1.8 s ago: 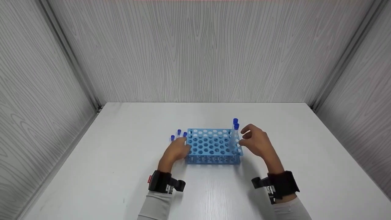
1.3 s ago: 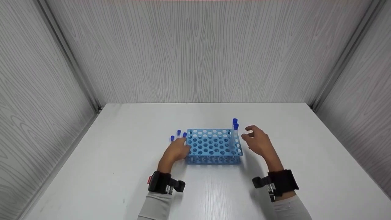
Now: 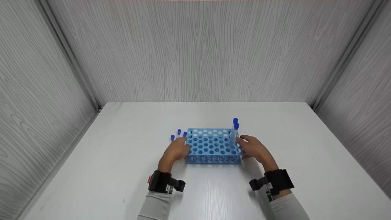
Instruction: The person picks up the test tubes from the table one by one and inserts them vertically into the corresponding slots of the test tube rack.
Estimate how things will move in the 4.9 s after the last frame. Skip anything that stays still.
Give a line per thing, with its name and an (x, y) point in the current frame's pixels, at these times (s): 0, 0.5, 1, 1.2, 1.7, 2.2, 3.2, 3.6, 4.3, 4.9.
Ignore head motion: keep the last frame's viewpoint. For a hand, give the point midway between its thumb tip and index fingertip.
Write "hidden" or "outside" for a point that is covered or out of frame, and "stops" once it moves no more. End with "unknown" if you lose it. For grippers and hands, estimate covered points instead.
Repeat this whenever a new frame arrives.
clear test tube with blue cap: (172, 139) (172, 139) (172, 139) (172, 139) (172, 139) (172, 139) (172, 139) (172, 139) (172, 139) (171, 154)
right hand: (236, 135) (235, 139) stops

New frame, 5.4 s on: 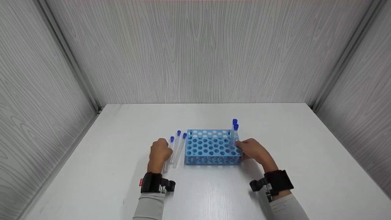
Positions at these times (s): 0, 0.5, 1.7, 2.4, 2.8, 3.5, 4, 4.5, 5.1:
clear test tube with blue cap: (169, 155) (168, 155) (169, 138) (181, 126) (189, 124) (195, 127) (198, 129) (199, 132) (200, 133)
left hand: (166, 146) (165, 147) (166, 134) (179, 121) (187, 119) (193, 121) (195, 124) (197, 128) (198, 130)

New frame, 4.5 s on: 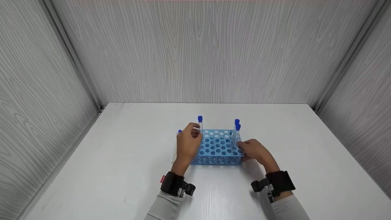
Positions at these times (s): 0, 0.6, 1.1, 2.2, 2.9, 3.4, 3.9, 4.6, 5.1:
left hand: (199, 127) (200, 129) (199, 130) (198, 131) (185, 125) (178, 127) (174, 137) (173, 141) (172, 142)

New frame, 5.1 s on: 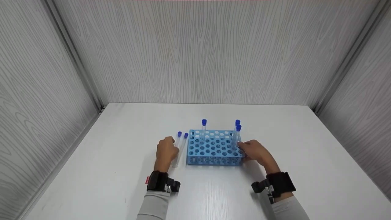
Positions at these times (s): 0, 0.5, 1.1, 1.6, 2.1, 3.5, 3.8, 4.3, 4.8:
clear test tube with blue cap: (176, 147) (176, 148) (176, 148) (176, 148) (175, 147) (175, 147) (174, 144) (175, 136) (176, 131)
left hand: (172, 142) (174, 146) (174, 146) (173, 145) (173, 145) (173, 145) (171, 141) (173, 134) (174, 125)

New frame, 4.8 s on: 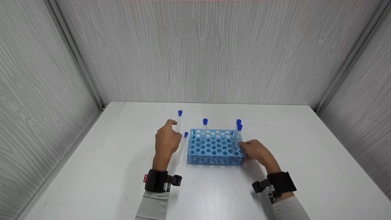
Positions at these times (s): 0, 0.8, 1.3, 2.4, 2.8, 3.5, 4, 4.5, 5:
clear test tube with blue cap: (178, 130) (186, 126) (190, 124) (195, 125) (196, 127) (197, 129) stops
left hand: (175, 125) (183, 122) (187, 121) (192, 121) (193, 123) (195, 126) (195, 127) stops

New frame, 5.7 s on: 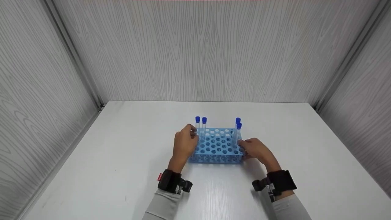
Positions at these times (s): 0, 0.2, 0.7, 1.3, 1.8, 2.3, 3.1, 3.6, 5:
left hand: (195, 130) (194, 130) (190, 126) (185, 124) (182, 130) (181, 136) (180, 138) stops

